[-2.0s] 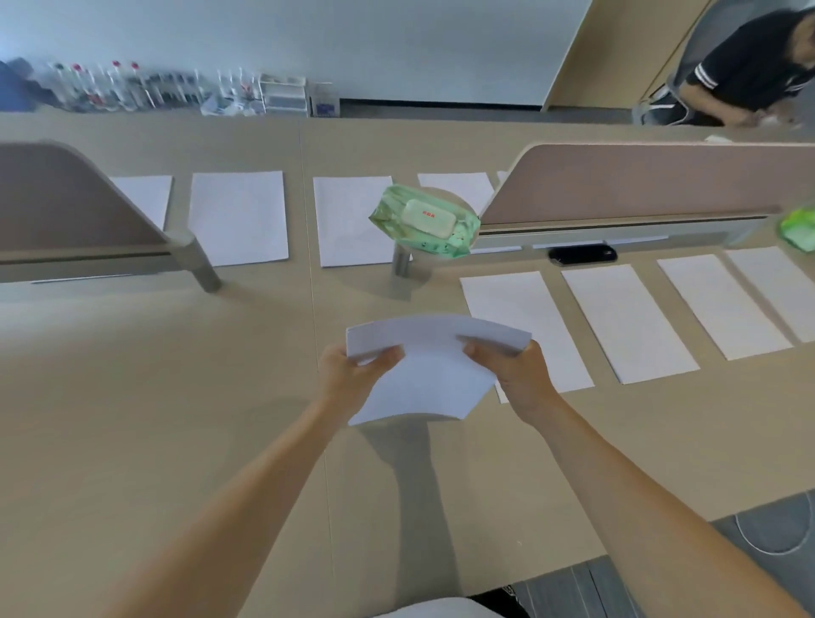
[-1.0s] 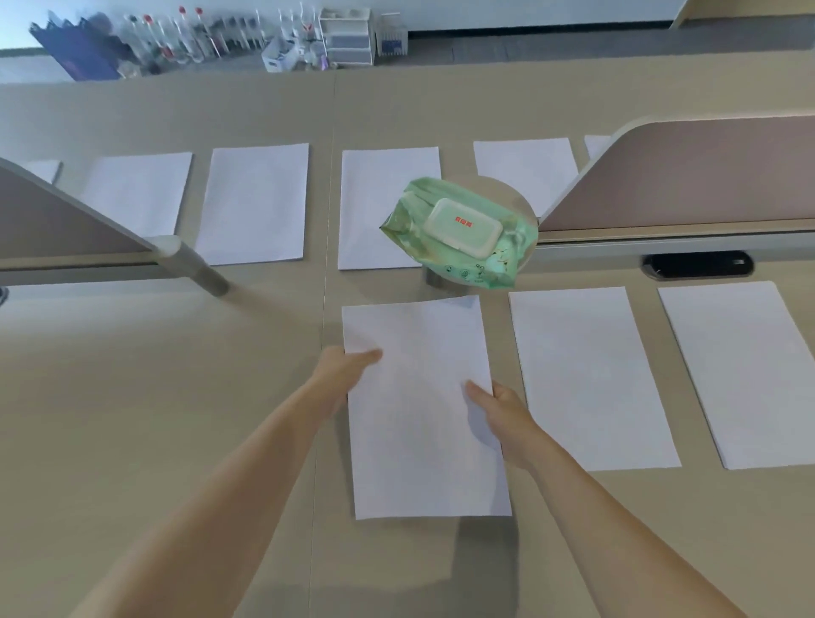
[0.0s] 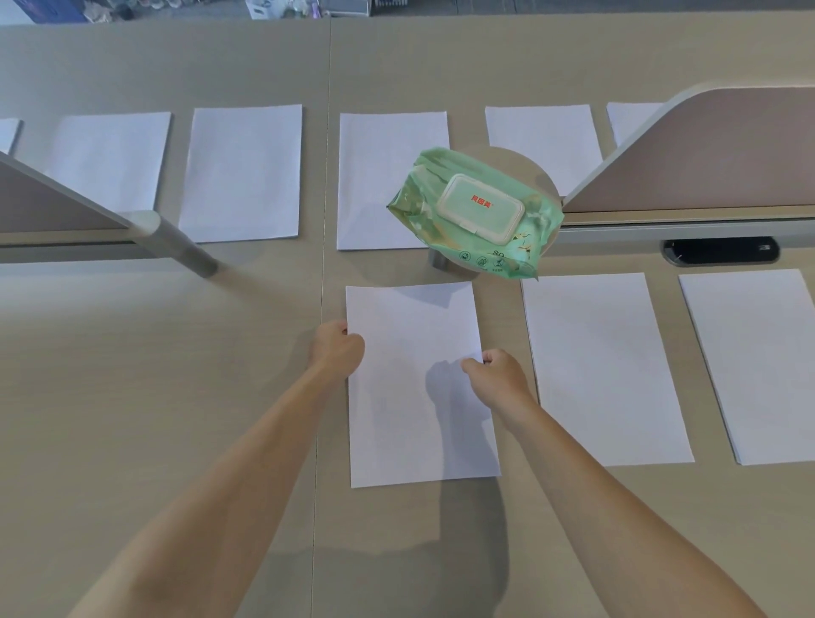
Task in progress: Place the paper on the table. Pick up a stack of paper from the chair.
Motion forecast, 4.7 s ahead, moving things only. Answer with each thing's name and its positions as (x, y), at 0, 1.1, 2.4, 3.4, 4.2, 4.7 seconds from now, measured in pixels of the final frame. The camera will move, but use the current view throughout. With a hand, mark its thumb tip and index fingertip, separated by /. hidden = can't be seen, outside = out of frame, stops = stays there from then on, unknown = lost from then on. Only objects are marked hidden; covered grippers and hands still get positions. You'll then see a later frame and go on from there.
stack of white paper: (418, 382) (401, 395) hidden hidden hidden hidden
left hand: (347, 349)/(362, 343) (336, 377)/(340, 386) outside unknown
right hand: (468, 362)/(485, 369) (483, 394)/(481, 394) outside outside outside outside

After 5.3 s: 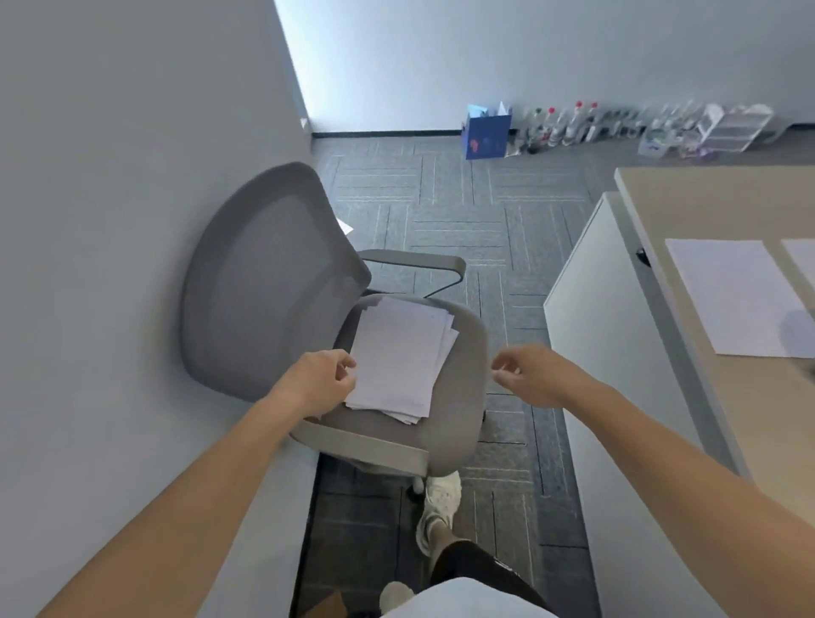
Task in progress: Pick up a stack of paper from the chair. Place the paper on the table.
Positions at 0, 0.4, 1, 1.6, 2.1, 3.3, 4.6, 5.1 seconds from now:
stack of white paper: (397, 357) (397, 357) (395, 356) (394, 355) (393, 355) (386, 358) (758, 482) outside
left hand: (354, 372)/(357, 363) (371, 317)/(366, 307) (372, 347)/(364, 350) (371, 350)/(369, 352) (370, 349)/(370, 352) (361, 351)/(362, 356) (732, 406)/(727, 403) outside
right hand: (493, 371)/(492, 371) (459, 319)/(458, 324) (434, 362)/(428, 363) (422, 352)/(430, 357) (423, 354)/(431, 359) (414, 355)/(416, 357) outside unknown

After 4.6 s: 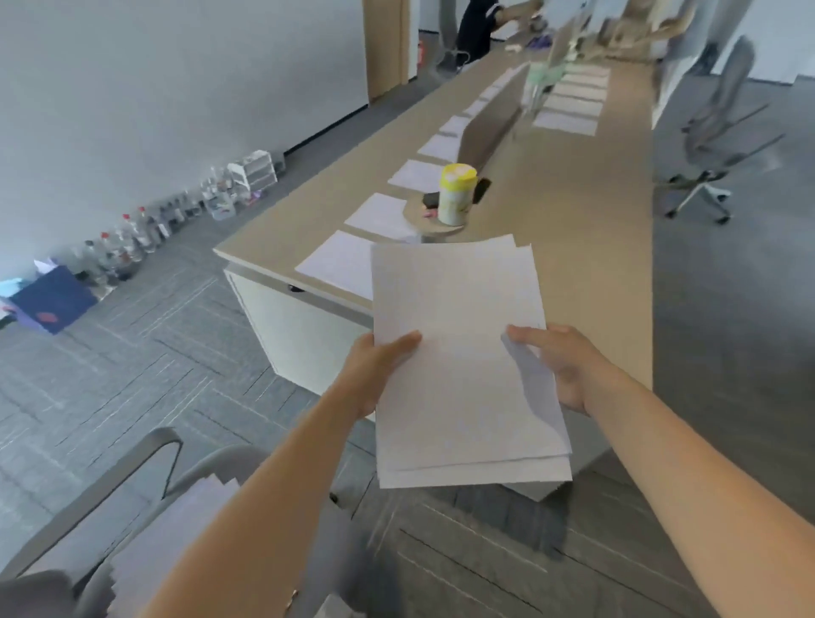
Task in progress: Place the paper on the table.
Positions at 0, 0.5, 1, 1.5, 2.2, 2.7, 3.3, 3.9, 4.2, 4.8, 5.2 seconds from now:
stack of white paper: (463, 361) (714, 315) outside outside (812, 109) (711, 90) (622, 80) (593, 94) stops
left hand: (419, 340)/(416, 339) (683, 291)/(677, 286) (795, 237)/(790, 229) outside (799, 106)/(788, 104) (707, 94)/(702, 89) (623, 91)/(621, 85) (592, 97)/(586, 97) (592, 98)/(581, 101) (591, 107)/(588, 104) (586, 98)/(581, 109)
right hand: (502, 325)/(509, 327) (772, 298)/(768, 285) outside outside outside (722, 76)/(714, 83) (626, 72)/(626, 75) (594, 84)/(589, 85) (596, 89)/(586, 91) (597, 93)/(593, 88) (597, 85)/(587, 88)

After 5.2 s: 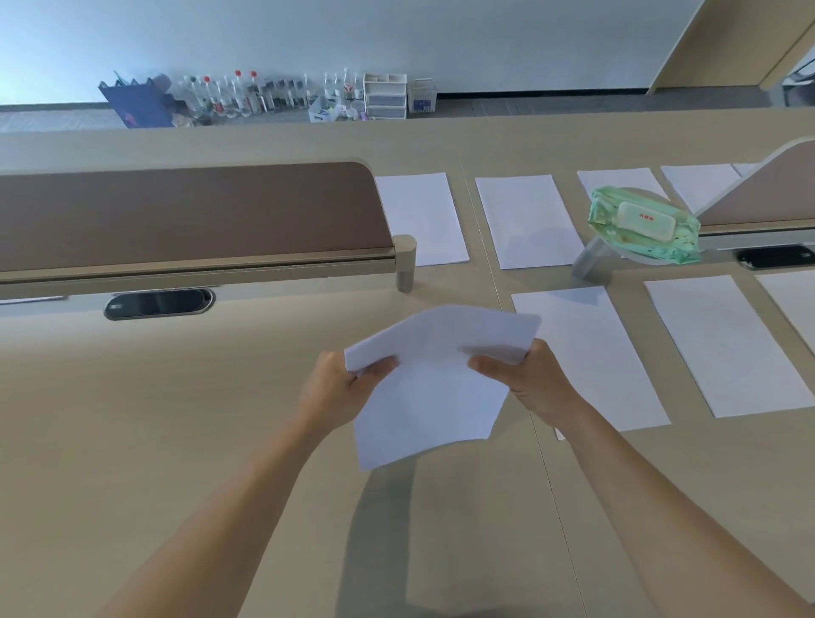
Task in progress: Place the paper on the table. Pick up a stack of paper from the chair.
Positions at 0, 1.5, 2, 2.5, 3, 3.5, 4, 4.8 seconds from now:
stack of white paper: (433, 382) (440, 357) (441, 359) (441, 359) (441, 362) (442, 366) (442, 373) hidden
left hand: (388, 359)/(384, 366) (395, 342)/(402, 348) (387, 361)/(385, 374) (280, 469)/(284, 467) (396, 402)/(386, 405) (400, 398)/(401, 404) (398, 403)/(392, 402) outside
right hand: (469, 359)/(472, 338) (480, 335)/(489, 339) (461, 333)/(464, 325) (364, 403)/(367, 385) (494, 372)/(500, 376) (492, 382)/(495, 387) (486, 391)/(501, 380) outside

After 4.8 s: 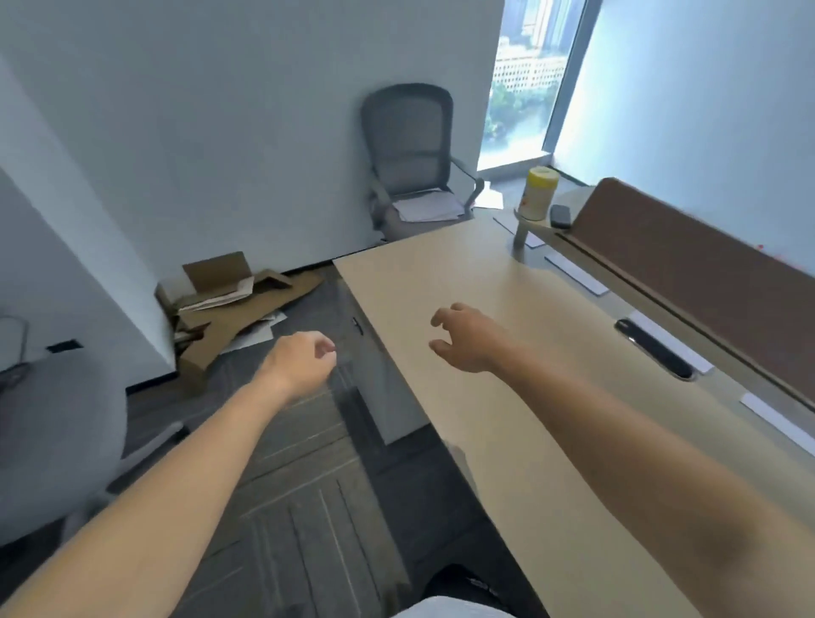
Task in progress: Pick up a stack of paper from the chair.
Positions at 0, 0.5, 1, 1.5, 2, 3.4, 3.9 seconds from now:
left hand: (334, 351)/(335, 347) (200, 289)/(200, 291) (202, 209)/(206, 216) (294, 148)/(298, 153) (354, 112)/(356, 116) (416, 196)/(414, 197) (416, 196)/(414, 198)
right hand: (429, 338)/(433, 318) (273, 263)/(276, 257) (272, 201)/(273, 198) (350, 155)/(355, 159) (398, 133)/(405, 136) (430, 208)/(429, 211) (431, 207)/(431, 208)

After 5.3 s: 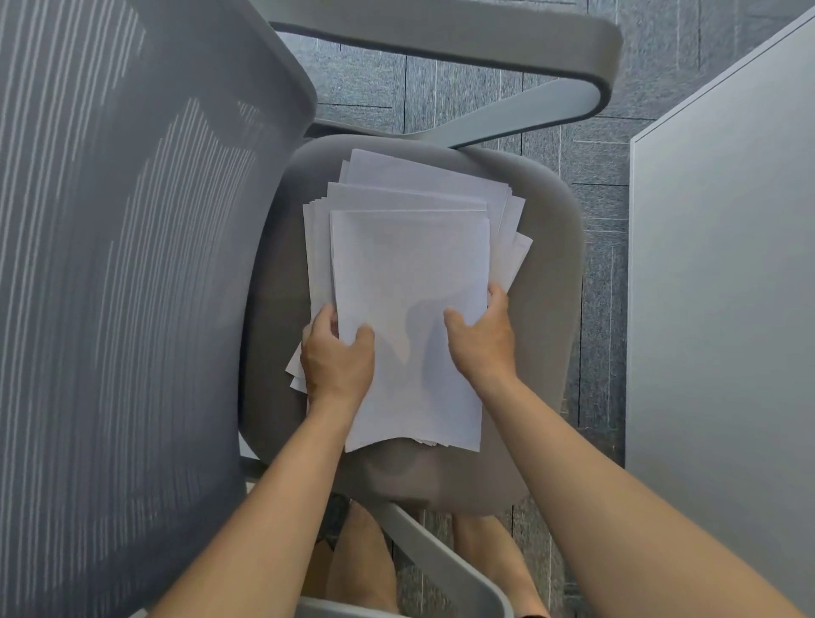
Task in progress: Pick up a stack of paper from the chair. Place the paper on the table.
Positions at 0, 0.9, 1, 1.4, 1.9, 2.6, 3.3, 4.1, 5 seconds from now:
stack of white paper: (410, 329) (591, 291) outside hidden hidden hidden hidden hidden hidden
left hand: (365, 321)/(348, 312) (454, 233)/(462, 256) (583, 185)/(630, 256) unknown
right hand: (451, 309)/(476, 282) outside/(812, 193) unknown

